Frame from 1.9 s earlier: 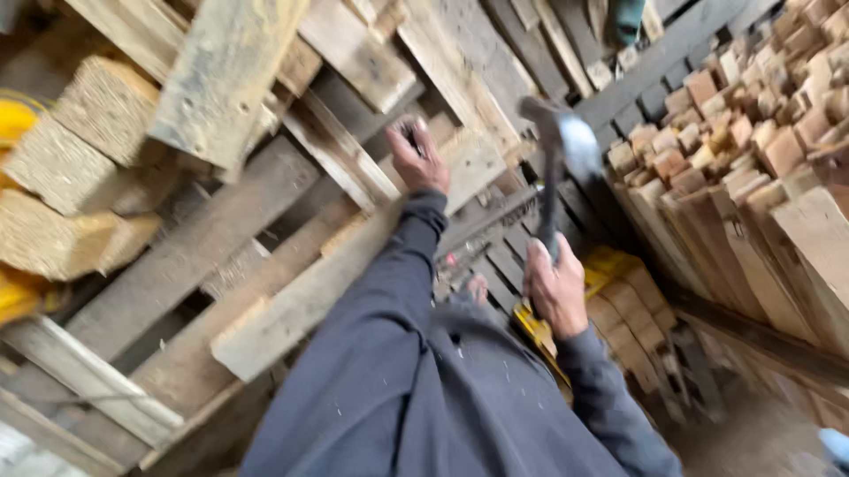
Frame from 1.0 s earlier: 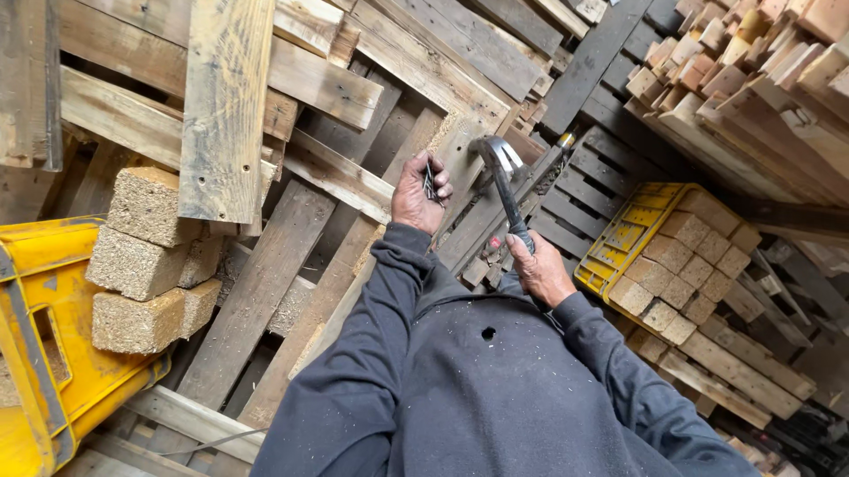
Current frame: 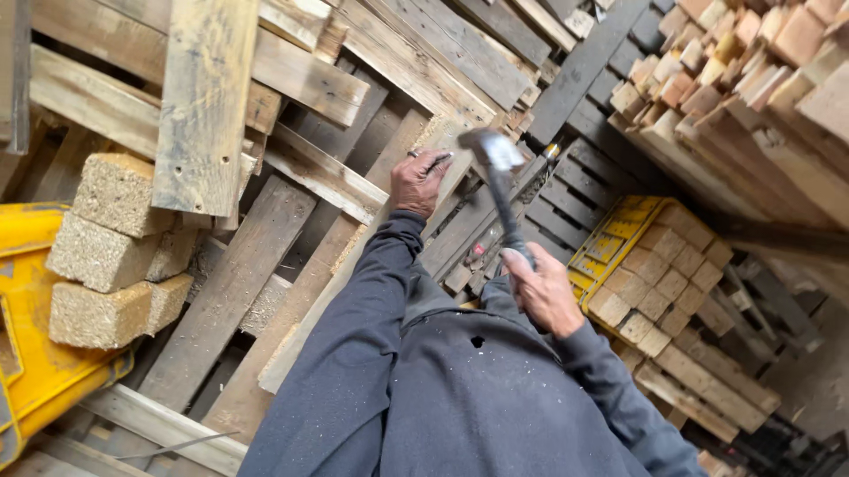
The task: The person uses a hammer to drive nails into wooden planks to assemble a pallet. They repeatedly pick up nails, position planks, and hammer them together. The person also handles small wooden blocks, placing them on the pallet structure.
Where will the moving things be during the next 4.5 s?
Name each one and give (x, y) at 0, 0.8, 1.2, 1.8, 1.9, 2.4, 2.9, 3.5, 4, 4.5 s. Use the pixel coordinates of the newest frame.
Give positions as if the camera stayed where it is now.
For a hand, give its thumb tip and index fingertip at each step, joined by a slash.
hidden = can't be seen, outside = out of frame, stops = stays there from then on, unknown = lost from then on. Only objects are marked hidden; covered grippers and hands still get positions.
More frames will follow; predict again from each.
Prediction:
claw hammer: (501, 196) (527, 172) (542, 158) (477, 158) (457, 168) (415, 231) (425, 258) (431, 258) stops
handful of nails: (427, 162) (371, 142) (356, 140) (293, 293) (306, 313) (308, 284) (350, 253) (344, 242) (342, 247) (334, 242)
left hand: (452, 161)/(447, 150) (375, 131)/(373, 136) (354, 121)/(361, 121) (269, 280)/(281, 279) (279, 304)/(288, 301) (321, 263)/(321, 260) (350, 236)/(354, 236) (363, 239)/(359, 233) (374, 243)/(368, 233) (367, 239)/(359, 227)
right hand: (510, 253)/(509, 263) (741, 218)/(707, 206) (519, 235)/(520, 245) (484, 216)/(490, 220) (475, 209)/(485, 217) (439, 274)/(449, 270) (436, 304)/(444, 308) (448, 310)/(457, 313) (450, 315)/(459, 318) (452, 321)/(456, 322)

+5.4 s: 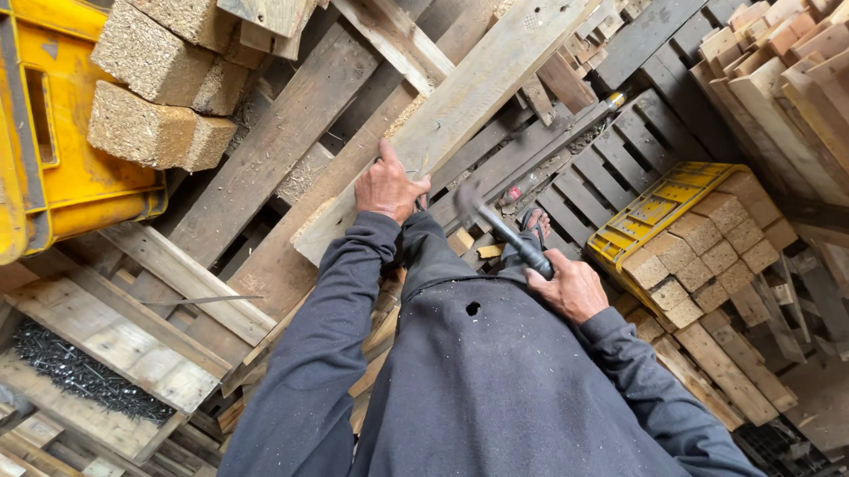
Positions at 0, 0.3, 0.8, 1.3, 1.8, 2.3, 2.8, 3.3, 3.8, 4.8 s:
claw hammer: (501, 231) (449, 253) (468, 238) (458, 214) (462, 224) (494, 162) (800, 179) (766, 50) (757, 121) (499, 145)
left hand: (428, 178)/(379, 141) (429, 180)/(377, 139) (432, 177)/(379, 136) (436, 180)/(383, 138) (435, 176)/(382, 135) (438, 167)/(386, 123) (439, 153)/(387, 113) (439, 152)/(384, 111) (442, 153)/(389, 115) (377, 135)/(393, 129)
right hand: (525, 273)/(541, 266) (492, 283)/(506, 270) (508, 266)/(521, 250) (486, 239)/(505, 222) (502, 253)/(520, 240) (504, 219)/(510, 225) (783, 252)/(655, 157) (703, 123)/(664, 129) (610, 190)/(587, 165) (509, 203)/(515, 211)

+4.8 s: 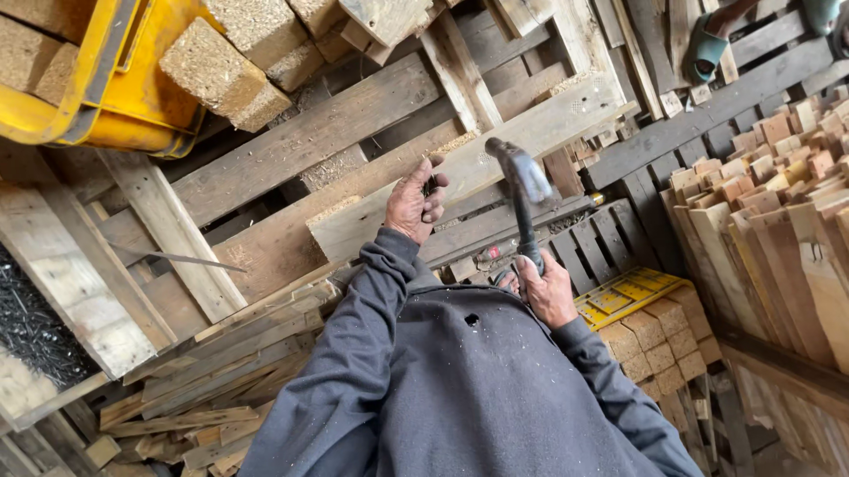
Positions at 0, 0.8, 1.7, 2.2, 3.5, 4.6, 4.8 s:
claw hammer: (521, 205) (501, 231) (513, 215) (547, 176) (491, 201) (432, 100) (432, 100)
handful of nails: (430, 189) (428, 182) (436, 169) (433, 162) (397, 145) hidden hidden
left hand: (424, 163)/(439, 163) (441, 175)/(445, 174) (459, 163)/(453, 158) (444, 157)/(450, 146) (399, 134)/(398, 130) (363, 263)/(315, 211) (356, 256)/(309, 218)
right hand: (518, 256)/(519, 266) (496, 281)/(499, 291) (513, 272)/(510, 279) (532, 253)/(533, 258) (502, 238)/(508, 247) (440, 250)/(432, 250) (412, 267)/(412, 230)

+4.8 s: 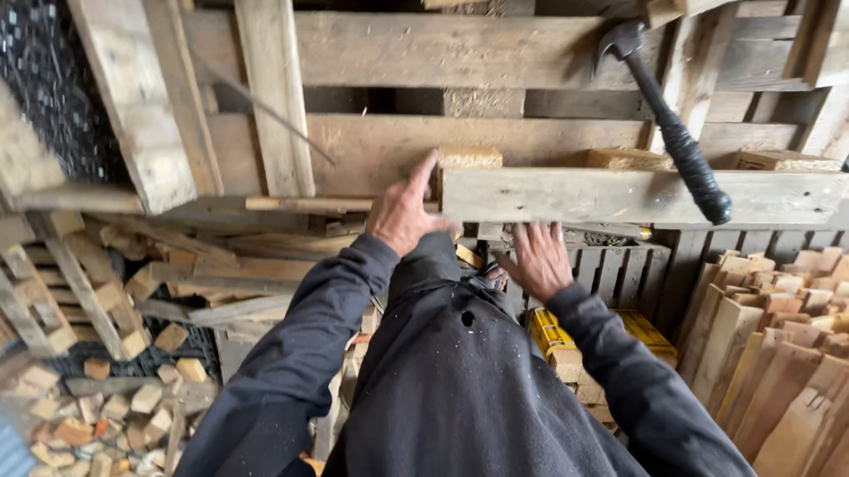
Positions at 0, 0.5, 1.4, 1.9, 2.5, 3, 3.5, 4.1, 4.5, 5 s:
claw hammer: (659, 113) (659, 113) (659, 113) (659, 113) (659, 113) (654, 93) (609, 144) (644, 289) (593, 300) (580, 241)
handful of nails: hidden hidden hidden hidden (417, 235) (450, 200) (470, 215) (555, 301) (526, 309) (518, 296)
pale wooden plank: (637, 196) (613, 179) (625, 187) (624, 187) (643, 198) stops
left hand: (458, 224)/(430, 153) (439, 168)/(432, 152) (449, 212)/(441, 142) (449, 208)/(442, 139) (405, 207)/(415, 204) (442, 165)/(458, 162) (462, 176)/(477, 168) (534, 259)/(549, 256) (510, 269)/(526, 278) (532, 296)/(537, 304)
right hand: (494, 254)/(516, 217) (455, 196)/(477, 130) (458, 206)/(478, 138) (458, 205)/(481, 137) (528, 281)/(527, 251) (672, 160)/(694, 154) (622, 225)/(628, 214) (565, 339)/(585, 333) (550, 355)/(565, 346) (540, 306)/(553, 297)

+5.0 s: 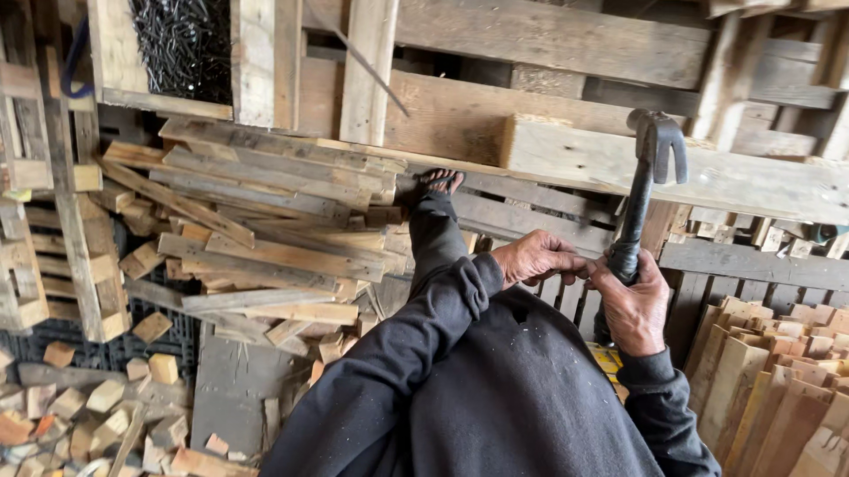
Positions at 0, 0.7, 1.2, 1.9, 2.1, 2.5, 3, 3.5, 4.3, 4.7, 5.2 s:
claw hammer: (639, 196) (589, 230) (602, 220) (593, 222) (591, 225) (587, 222) outside outside (599, 196) (594, 217) (578, 226)
handful of nails: (564, 265) (528, 138) (528, 142) (496, 157) (496, 156) (491, 140) (485, 118) (487, 125) (488, 112) (490, 137) (502, 155)
left hand: (579, 263)/(581, 274) (554, 134)/(547, 136) (557, 150)/(552, 148) (520, 154)/(509, 149) (519, 152)/(505, 149) (494, 118)/(487, 149) (492, 109)/(484, 112) (489, 105)/(485, 112) (489, 94)/(483, 92) (490, 104)/(495, 110) (520, 146)/(517, 154)
right hand: (592, 264)/(605, 258) (571, 271)/(569, 278) (579, 261)/(580, 269) (585, 269)/(583, 286) (582, 268)/(578, 283) (577, 266)/(572, 279) outside/(840, 292) outside (586, 240)/(586, 254) (579, 249)/(575, 256) (563, 263)/(564, 271)

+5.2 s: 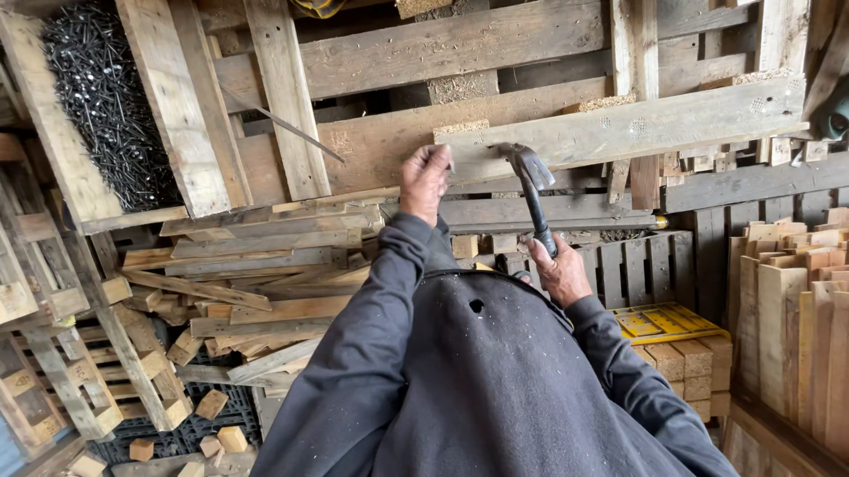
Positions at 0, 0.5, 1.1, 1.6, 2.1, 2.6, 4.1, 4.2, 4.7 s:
claw hammer: (535, 203) (530, 211) (528, 214) (525, 215) (512, 208) (522, 206) (530, 194) (570, 127) (533, 201)
handful of nails: (431, 162) (429, 173) (431, 176) (443, 159) (436, 167) (409, 135) hidden hidden hidden
left hand: (444, 149)/(446, 157) (428, 147)/(434, 149) (446, 162)/(444, 169) (466, 149)/(463, 147) (468, 166)/(467, 156) (406, 106)/(416, 121) (387, 113)/(403, 126) (386, 110)/(403, 125) (385, 125)/(405, 134)
right hand: (527, 243)/(535, 249) (524, 249)/(534, 257) (521, 254)/(526, 261) (521, 260)/(525, 267) (518, 264)/(523, 272) (527, 255)/(531, 269) (531, 236)/(535, 241) (568, 188)/(566, 205) (547, 259)/(554, 259)

